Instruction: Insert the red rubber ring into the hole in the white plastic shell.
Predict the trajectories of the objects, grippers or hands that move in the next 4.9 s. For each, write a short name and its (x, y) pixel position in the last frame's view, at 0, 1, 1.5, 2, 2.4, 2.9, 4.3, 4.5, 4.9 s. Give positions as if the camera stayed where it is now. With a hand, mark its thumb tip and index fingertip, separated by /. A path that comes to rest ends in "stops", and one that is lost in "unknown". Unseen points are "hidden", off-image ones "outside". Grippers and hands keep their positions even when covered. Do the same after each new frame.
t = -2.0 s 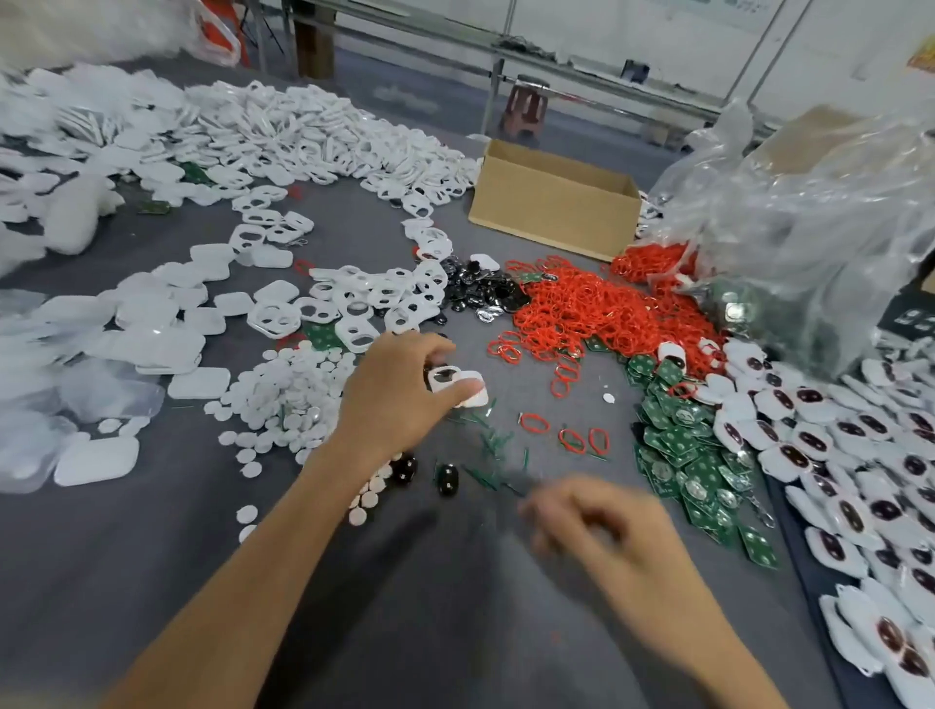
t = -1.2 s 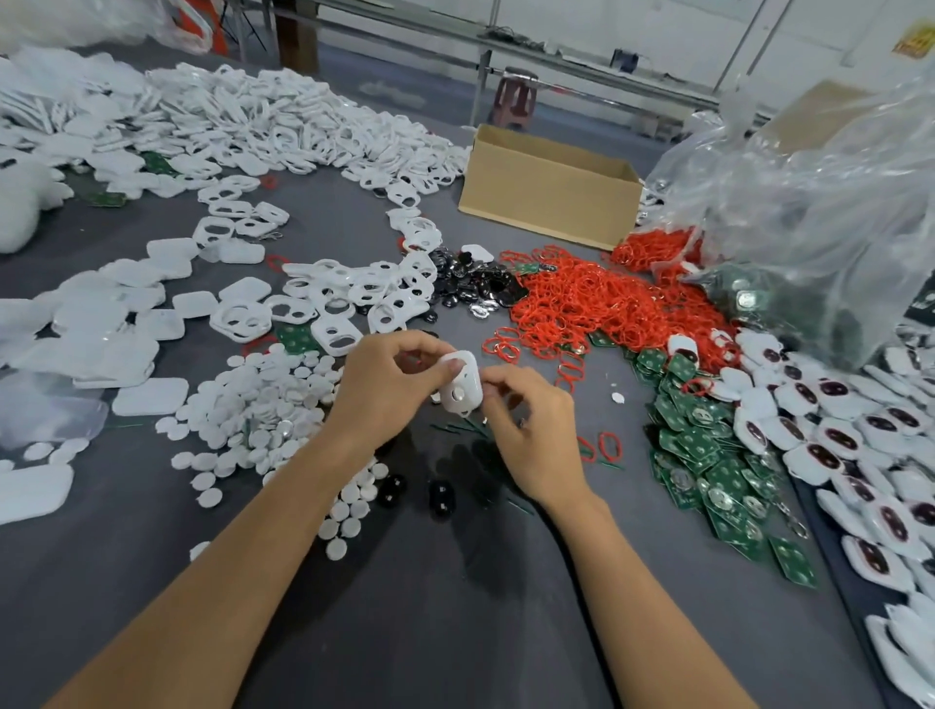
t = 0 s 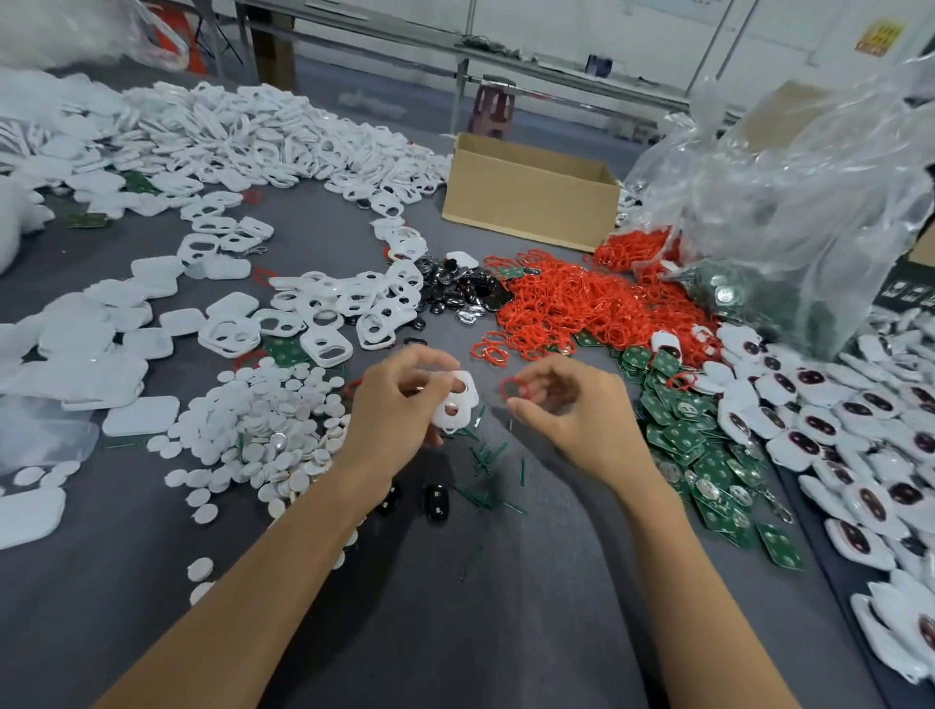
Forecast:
white plastic shell with oval hole: (454, 399) (458, 392) (452, 375) (463, 393) (452, 398) (462, 390) (463, 384) (464, 383) (471, 384)
red rubber ring: (522, 389) (471, 366) (508, 347) (468, 369) (457, 373) (464, 369) (462, 365) (464, 363) (477, 368)
left hand: (450, 376)/(460, 364) (465, 364)/(471, 359) (457, 373)/(453, 334) (467, 376)/(472, 355) (450, 372)/(458, 364) (455, 372)/(456, 349) (467, 370)/(474, 356) (466, 369)/(474, 353) (475, 369)/(486, 351)
right hand: (507, 405)/(516, 387) (476, 362)/(473, 352) (506, 350)/(504, 338) (478, 373)/(466, 348) (473, 377)/(457, 356) (479, 364)/(477, 348) (467, 381)/(470, 353) (470, 377)/(471, 350) (484, 378)/(471, 369)

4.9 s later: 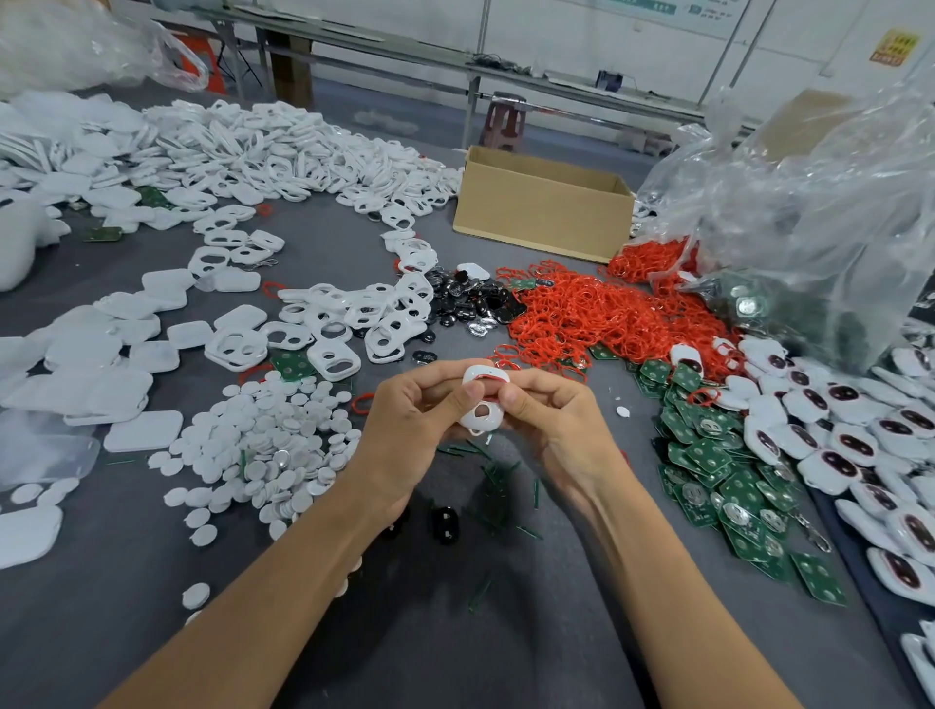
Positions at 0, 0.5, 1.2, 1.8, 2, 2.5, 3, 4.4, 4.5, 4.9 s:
left hand: (486, 385)/(498, 366) (484, 384)/(491, 363) (488, 381)/(486, 349) (493, 379)/(491, 350) (494, 386)/(493, 359) (480, 391)/(489, 374) (476, 400)/(490, 374) (481, 388)/(483, 359) stops
right hand: (496, 395)/(482, 385) (490, 392)/(487, 378) (500, 373)/(502, 372) (515, 369)/(515, 364) (510, 375)/(507, 366) (507, 375)/(501, 366) (504, 383)/(493, 375) (502, 375)/(502, 367) stops

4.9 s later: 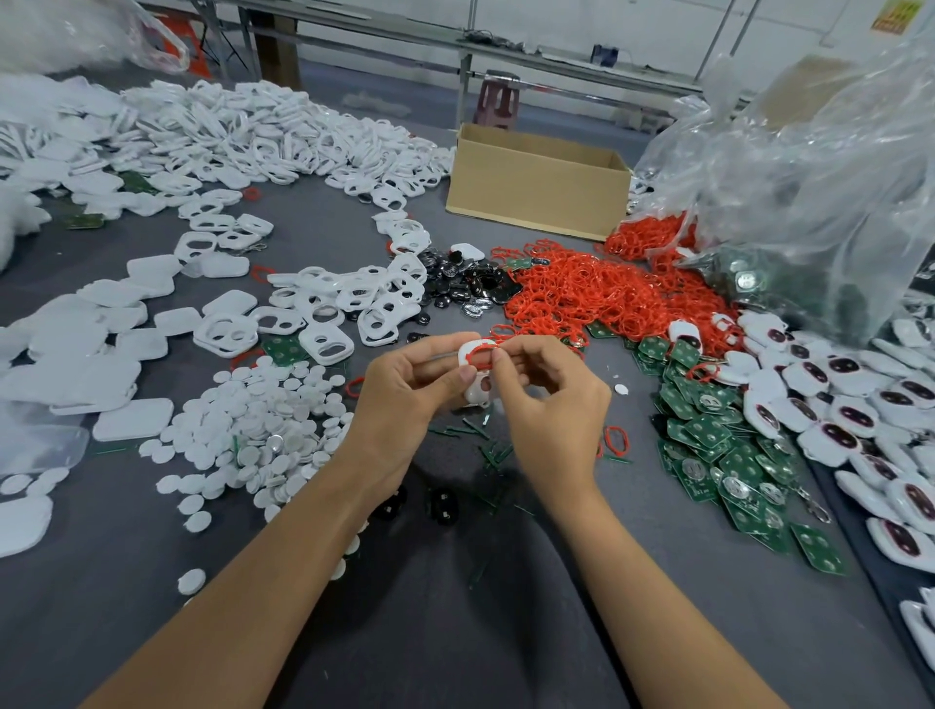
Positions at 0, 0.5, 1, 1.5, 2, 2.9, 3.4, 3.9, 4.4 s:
white plastic shell with oval hole: (476, 371) (475, 372) (472, 374) (475, 378) (474, 384) (456, 383) (469, 390) (472, 383) (466, 363)
red rubber ring: (482, 355) (481, 360) (479, 362) (479, 364) (480, 370) (476, 374) stops
left hand: (475, 374)/(479, 337) (466, 380)/(476, 339) (470, 369)/(474, 342) (469, 368)/(478, 344) (474, 374)/(480, 351) (456, 365)/(466, 351) (467, 371)/(481, 355) (474, 384)/(477, 353) (472, 351)/(495, 351)
right hand: (501, 353)/(497, 351) (498, 358)/(495, 356) (496, 361)/(490, 355) (485, 373)/(495, 359) (491, 367)/(486, 362) (473, 378)/(469, 354) (480, 377)/(474, 369) (477, 369)/(474, 365) (499, 347)/(469, 353)

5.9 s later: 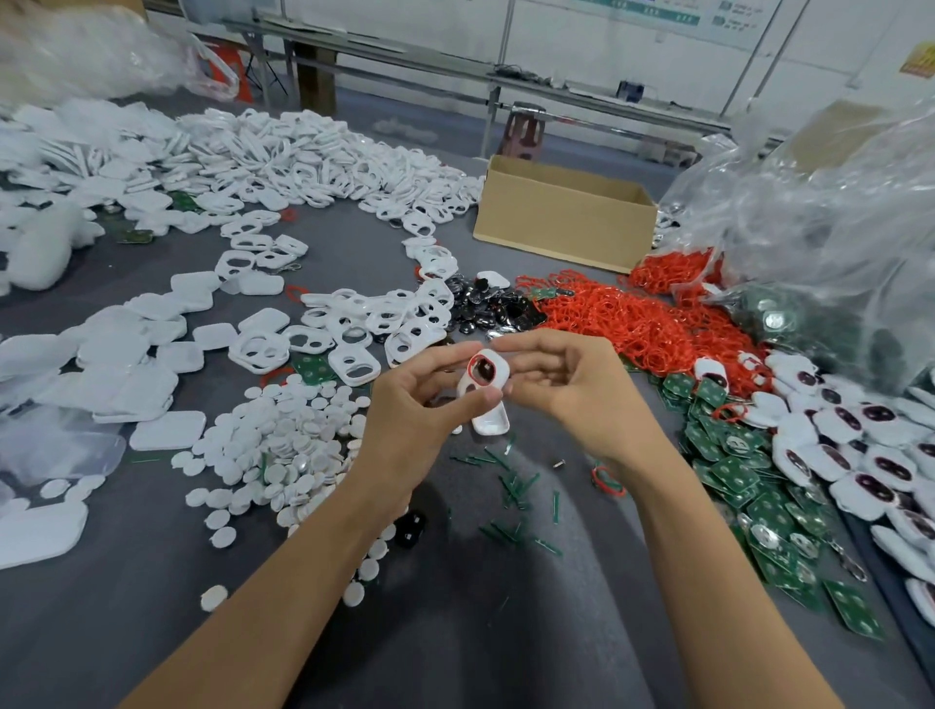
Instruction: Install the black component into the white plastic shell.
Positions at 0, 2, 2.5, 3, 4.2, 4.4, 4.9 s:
white plastic shell with oval hole: (484, 374) hidden hidden (484, 405) (473, 399) stops
black oval component: (484, 370) hidden hidden (467, 404) (463, 397) stops
small white round button: hidden hidden hidden (457, 367) (484, 393) stops
right hand: (504, 393)/(492, 351) (380, 403)/(377, 407) (392, 393)/(357, 394) (461, 366)/(441, 361) (485, 396)/(481, 391) (486, 390)/(482, 389) (484, 396)/(487, 365)

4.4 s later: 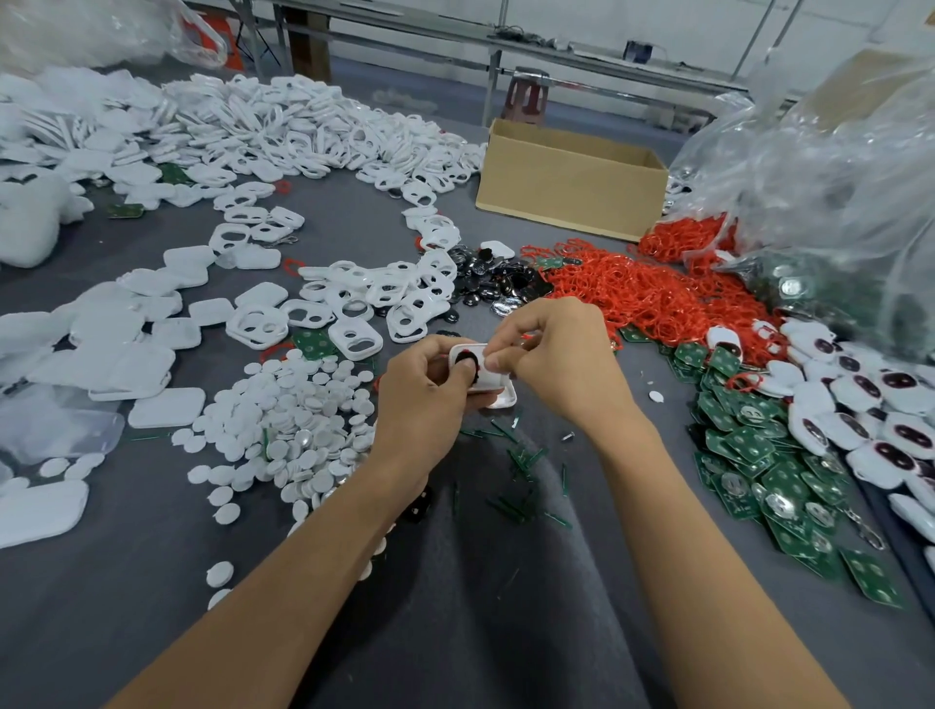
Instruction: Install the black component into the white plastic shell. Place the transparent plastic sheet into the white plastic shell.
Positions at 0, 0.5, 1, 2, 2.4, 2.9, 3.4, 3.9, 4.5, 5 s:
white plastic shell with oval hole: (476, 367) (476, 368) (496, 378) (467, 383) (515, 373) (498, 366) (492, 359) (478, 348) (454, 333) (453, 334)
black oval component: (466, 364) (466, 364) (486, 373) (498, 373) (502, 373) (485, 368) (478, 362) (465, 351) (445, 337) (443, 338)
small white round button: (488, 364) (486, 368) (506, 378) (519, 373) (524, 371) (509, 365) (504, 358) (490, 347) hidden hidden
transparent plastic sheet: hidden hidden hidden hidden (59, 426) (142, 355) (470, 277) (488, 282) (457, 324) (455, 331)
left hand: (465, 364)/(479, 355) (464, 366)/(477, 353) (501, 384)/(499, 364) (496, 397)/(488, 370) (514, 400)/(502, 361) (498, 390)/(489, 356) (508, 382)/(495, 341) (496, 369)/(479, 327) (485, 347)/(453, 310) (482, 350)/(451, 313)
right hand: (491, 361)/(488, 360) (490, 368)/(493, 335) (506, 375)/(500, 368) (394, 307)/(380, 307) (75, 425)/(91, 403) (164, 359)/(167, 359) (466, 302)/(464, 267) (504, 285)/(493, 287) (470, 312)/(474, 329) (466, 315)/(469, 339)

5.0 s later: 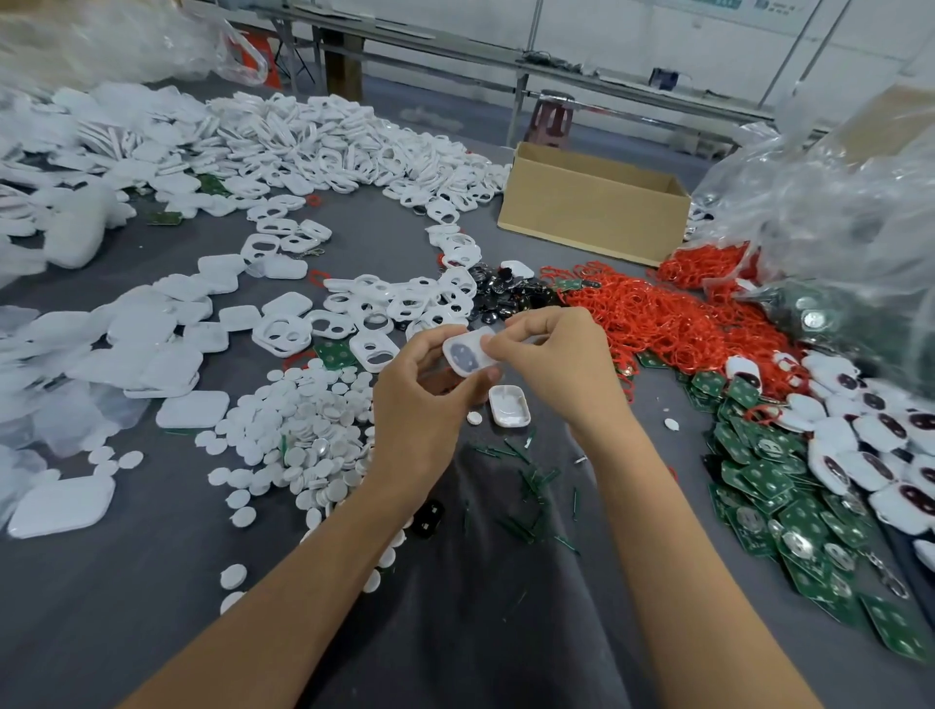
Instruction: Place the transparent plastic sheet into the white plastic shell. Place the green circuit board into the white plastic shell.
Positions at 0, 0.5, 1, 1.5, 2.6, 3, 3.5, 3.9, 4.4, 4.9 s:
white plastic shell with oval hole: (472, 352) (473, 352) (470, 347) (467, 347) (491, 352) (489, 363) (493, 370) (511, 365) (523, 365) (555, 397)
black oval component: (462, 355) (463, 355) (461, 352) (459, 350) (479, 353) (478, 365) (480, 371) (499, 365) (508, 363) (541, 393)
transparent plastic sheet: (473, 349) (479, 342) (476, 337) (470, 341) (491, 350) (489, 362) (493, 368) (511, 365) (523, 365) (554, 395)
left hand: (499, 370)/(471, 331) (500, 364)/(474, 333) (498, 358)/(475, 334) (495, 360)/(467, 332) (507, 367)/(489, 328) (482, 377)/(494, 347) (481, 382)/(497, 355) (520, 390)/(509, 334) (532, 384)/(522, 352) (556, 418)/(550, 383)
right hand: (486, 334)/(488, 358) (502, 314)/(504, 353) (495, 312)/(485, 335) (490, 322)/(480, 337) (506, 339)/(498, 346) (502, 359)/(500, 356) (507, 383)/(501, 363) (513, 383)/(502, 366) (678, 365)/(666, 364) (714, 433)/(716, 426)

